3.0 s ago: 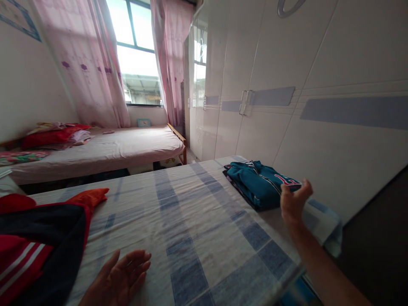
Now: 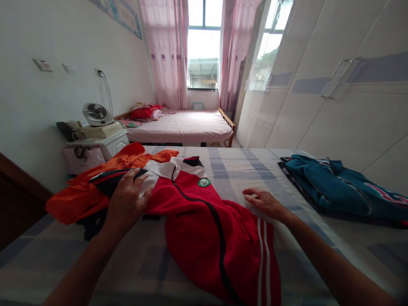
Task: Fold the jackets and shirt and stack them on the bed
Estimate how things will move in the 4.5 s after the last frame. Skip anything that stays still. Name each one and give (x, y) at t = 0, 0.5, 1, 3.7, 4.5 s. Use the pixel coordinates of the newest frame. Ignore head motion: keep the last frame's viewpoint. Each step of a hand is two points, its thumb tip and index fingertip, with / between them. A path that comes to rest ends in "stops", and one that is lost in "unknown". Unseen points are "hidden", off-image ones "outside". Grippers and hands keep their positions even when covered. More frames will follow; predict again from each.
red, navy and white zip jacket: (198, 217) (193, 219) (206, 200) (209, 198) (204, 204)
left hand: (152, 187)/(148, 175) (162, 174)/(159, 175) (120, 171)/(117, 169) (178, 142)/(178, 132) (172, 166)/(170, 173)
right hand: (245, 196)/(241, 195) (240, 215)/(237, 217) (300, 187)/(295, 187) (296, 168)/(297, 162) (276, 183)/(283, 179)

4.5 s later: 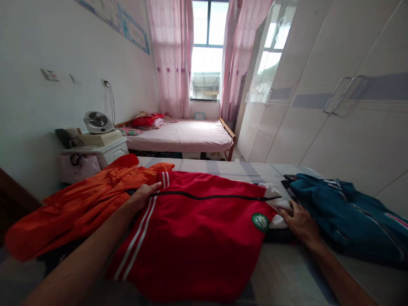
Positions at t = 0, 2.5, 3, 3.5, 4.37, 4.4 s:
red, navy and white zip jacket: (201, 221) (217, 136) (209, 205) (212, 208) (208, 224) (209, 223)
right hand: (280, 207)/(288, 201) (314, 124)/(308, 121) (293, 210)/(291, 215) (331, 211)/(322, 209) (255, 216)/(251, 203) (251, 217)/(247, 205)

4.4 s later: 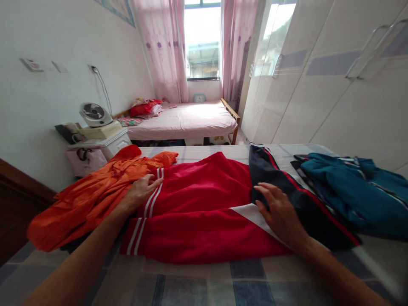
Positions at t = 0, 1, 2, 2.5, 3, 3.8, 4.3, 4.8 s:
red, navy and white zip jacket: (217, 208) (214, 208) (210, 206) (208, 197) (217, 193) (237, 188) (226, 192) (217, 209)
right hand: (261, 201)/(255, 189) (254, 205)/(248, 197) (232, 163)/(234, 158) (231, 169)/(230, 158) (235, 205)/(231, 194) (230, 205)/(231, 198) (236, 206)/(233, 195) (255, 233)/(247, 223)

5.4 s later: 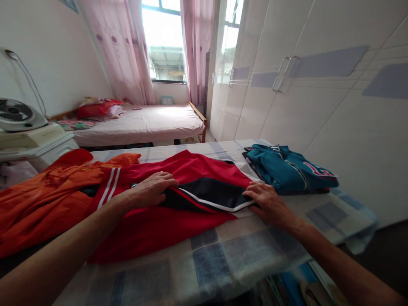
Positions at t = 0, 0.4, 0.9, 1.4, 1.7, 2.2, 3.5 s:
left hand: (163, 193)/(179, 186) (136, 202)/(141, 200) (106, 233)/(131, 219) (136, 229)/(146, 209) (140, 216)/(145, 207) (138, 171)/(140, 164) (151, 204)/(150, 188)
right hand: (252, 201)/(243, 194) (258, 195)/(251, 194) (257, 195)/(252, 195) (242, 194)/(235, 188) (231, 194)/(227, 192) (204, 153)/(204, 152) (174, 176)/(173, 172)

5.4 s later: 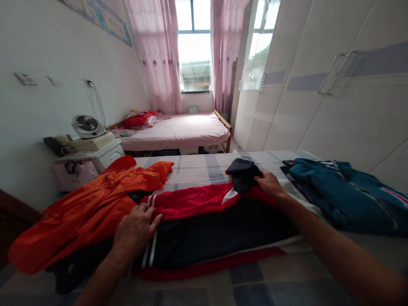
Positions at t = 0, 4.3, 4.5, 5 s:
right hand: (254, 177)/(251, 175) (254, 177)/(252, 167) (237, 195)/(233, 184) (237, 200)/(234, 186)

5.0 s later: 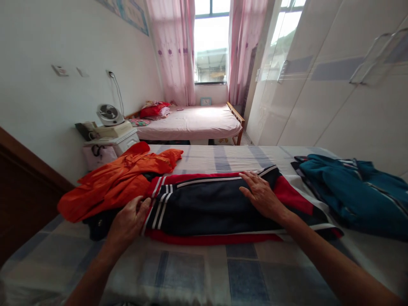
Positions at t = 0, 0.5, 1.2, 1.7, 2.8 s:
red, navy and white zip jacket: (223, 207) (227, 207) (228, 204) (256, 201) (268, 202)
left hand: (151, 199)/(149, 198) (157, 193)/(158, 203) (167, 193)/(162, 183) (242, 152)/(237, 143) (246, 194)/(245, 188)
right hand: (241, 188)/(239, 175) (210, 211)/(208, 192) (194, 207)/(195, 186) (281, 170)/(261, 167) (263, 194)/(263, 182)

